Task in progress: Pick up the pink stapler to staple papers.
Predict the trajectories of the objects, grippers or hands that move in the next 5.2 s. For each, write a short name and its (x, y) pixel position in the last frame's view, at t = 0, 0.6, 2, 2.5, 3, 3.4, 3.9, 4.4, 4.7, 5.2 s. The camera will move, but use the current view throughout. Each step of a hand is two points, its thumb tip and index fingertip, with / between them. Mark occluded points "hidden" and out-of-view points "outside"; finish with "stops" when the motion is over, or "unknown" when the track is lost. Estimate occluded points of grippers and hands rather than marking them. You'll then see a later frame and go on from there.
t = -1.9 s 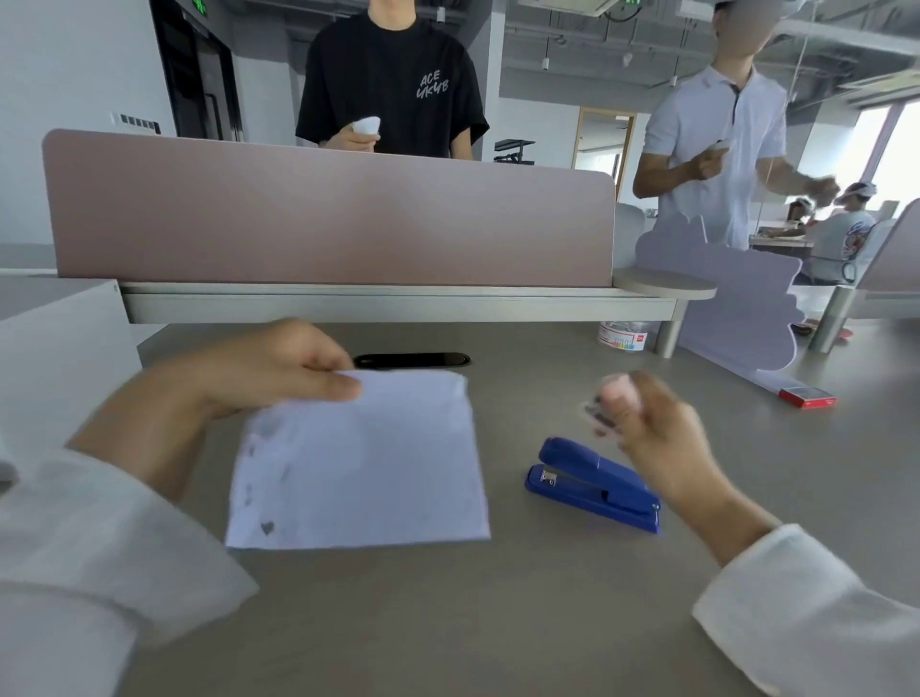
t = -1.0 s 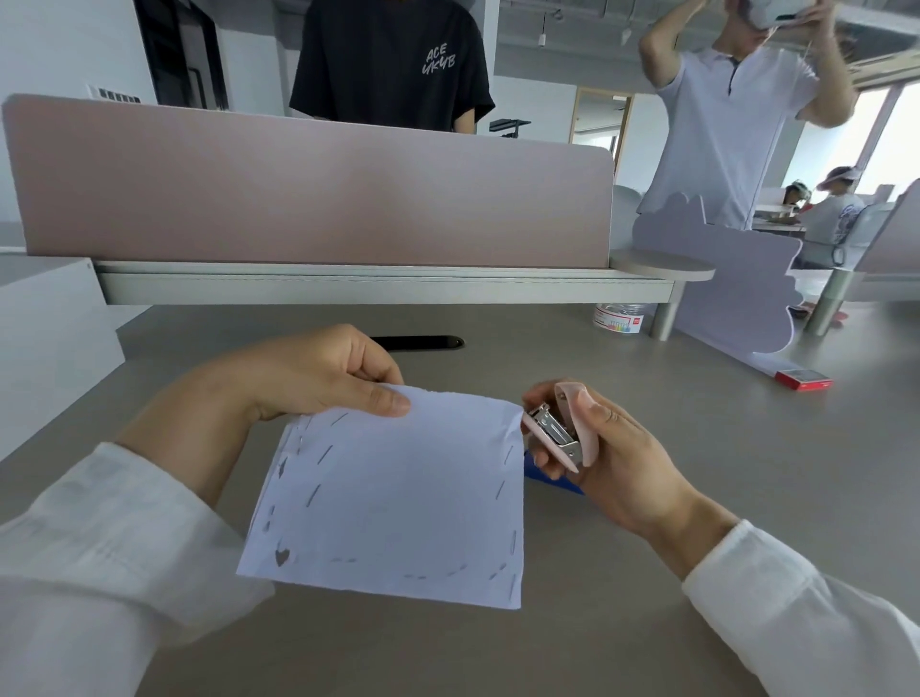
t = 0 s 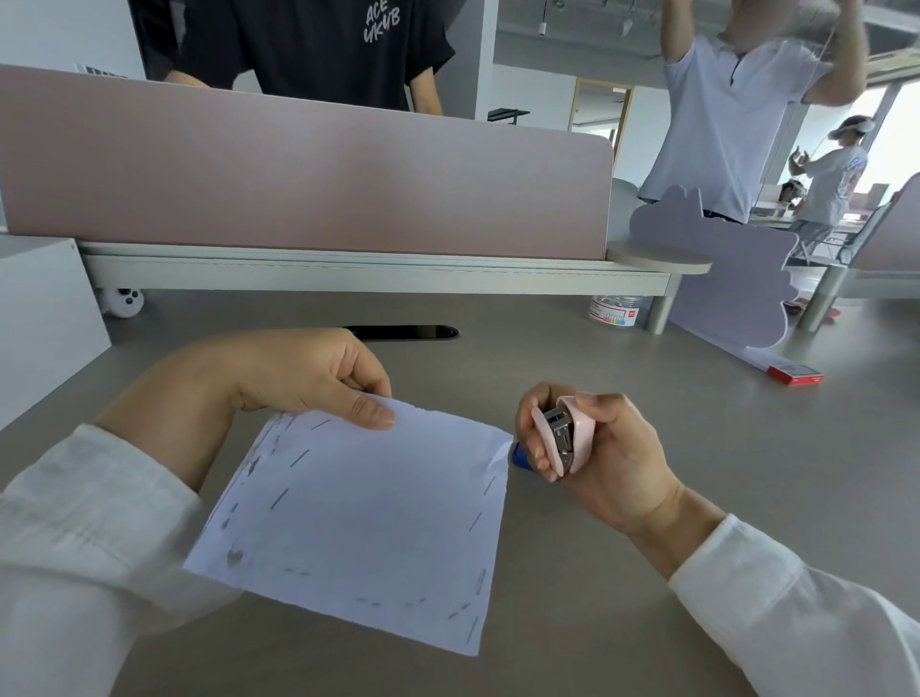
stapled white papers: (365, 520) (392, 467) (407, 490) (376, 469) (380, 469) (389, 457) (392, 466) (396, 474) (399, 478) (408, 479)
small pink stapler: (562, 437) (542, 427) (550, 418) (547, 424) (525, 433) (515, 428) (512, 428) (510, 436) (515, 437) (532, 437)
left hand: (397, 426)/(386, 440) (398, 390)/(376, 411) (423, 406)/(413, 423) (390, 387)/(387, 398) (401, 387)/(394, 401) (409, 374)/(388, 391) (415, 389)/(407, 400) (424, 395)/(412, 409) stops
right hand: (577, 411)/(529, 434) (545, 398)/(503, 418) (499, 435)/(516, 425) (500, 448)/(517, 428) (493, 455)/(496, 422) (500, 445)/(486, 417) (490, 436)/(482, 414) (509, 417)/(503, 439) (506, 417)/(517, 448) (519, 391)/(517, 454)

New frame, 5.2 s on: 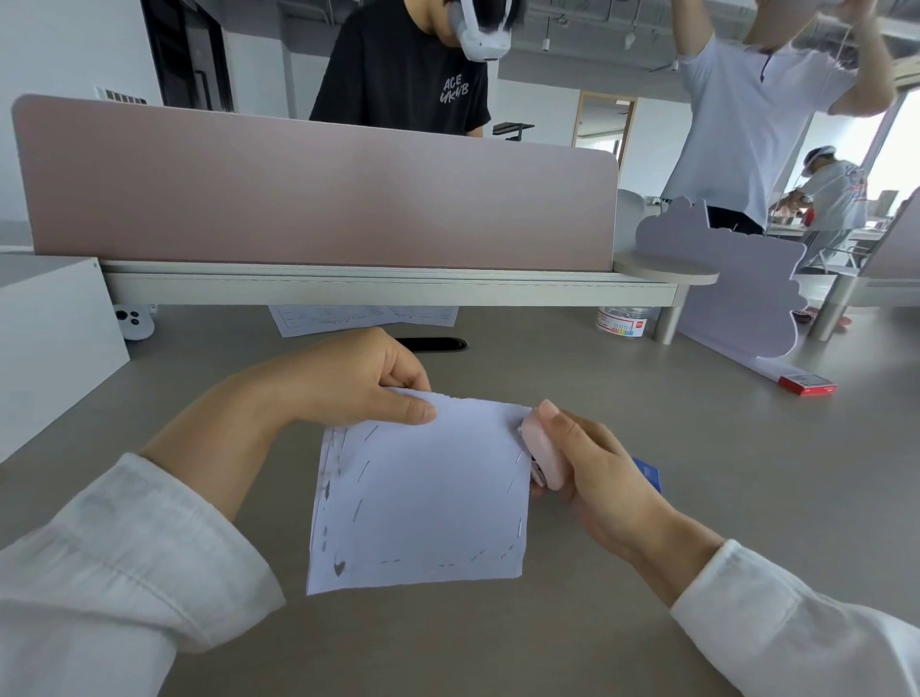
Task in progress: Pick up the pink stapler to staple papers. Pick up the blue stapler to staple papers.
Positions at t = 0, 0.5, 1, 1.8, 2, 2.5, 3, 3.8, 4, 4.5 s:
stapled white papers: (421, 492) (409, 464) (379, 413) (396, 440) (404, 438) (411, 421) (427, 437) (440, 439) (441, 439) (429, 411)
small pink stapler: (543, 450) (542, 440) (527, 485) (467, 549) (474, 545) (488, 541) stops
blue stapler: (647, 474) (647, 474) (647, 474) (647, 474) (647, 474) (558, 445) (548, 448) (532, 444) (530, 441) (553, 467)
left hand: (438, 408)/(426, 426) (412, 388)/(407, 407) (366, 349)/(357, 374) (387, 378)/(365, 398) (388, 379)/(372, 398) (387, 368)/(375, 390) (416, 371)/(415, 382) (441, 370)/(437, 379) (441, 371)/(439, 380) (409, 344)/(407, 361)
right hand: (529, 405)/(528, 467) (550, 389)/(505, 449) (520, 433)/(499, 477) (460, 515)/(473, 534) (463, 500)/(460, 510) (544, 455)/(577, 442) (543, 438)/(517, 426) (520, 456)/(549, 450) (520, 454)/(551, 448) (546, 411)/(572, 454)

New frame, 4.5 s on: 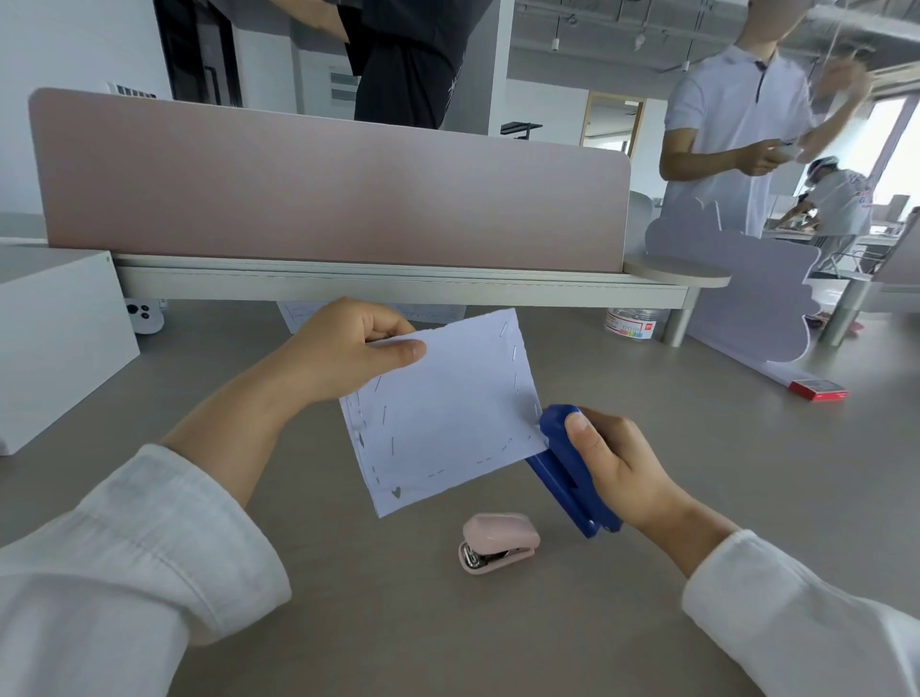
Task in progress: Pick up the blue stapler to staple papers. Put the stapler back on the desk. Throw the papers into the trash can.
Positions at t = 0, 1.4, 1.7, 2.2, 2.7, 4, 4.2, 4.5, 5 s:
stapled white papers: (443, 410) (363, 469) (363, 469) hidden hidden (436, 487) (565, 449) outside hidden
small pink stapler: (499, 542) (507, 546) (605, 425) (729, 356) (721, 364) (718, 359) (718, 359) (718, 359) hidden
blue stapler: (575, 469) (594, 503) (669, 417) (765, 342) (750, 351) (764, 364) (764, 364) (764, 364) hidden
left hand: (422, 342)/(420, 359) (528, 555)/(523, 521) (609, 422)/(595, 420) (729, 349)/(723, 350) (716, 350)/(722, 349) (378, 473)/(393, 422) (499, 435)/(468, 370) outside outside
right hand: (561, 412)/(585, 456) (598, 519)/(613, 508) (664, 434)/(674, 439) (775, 357)/(782, 363) (755, 366)/(771, 365) (503, 485)/(511, 485) (639, 456)/(626, 456) outside unknown

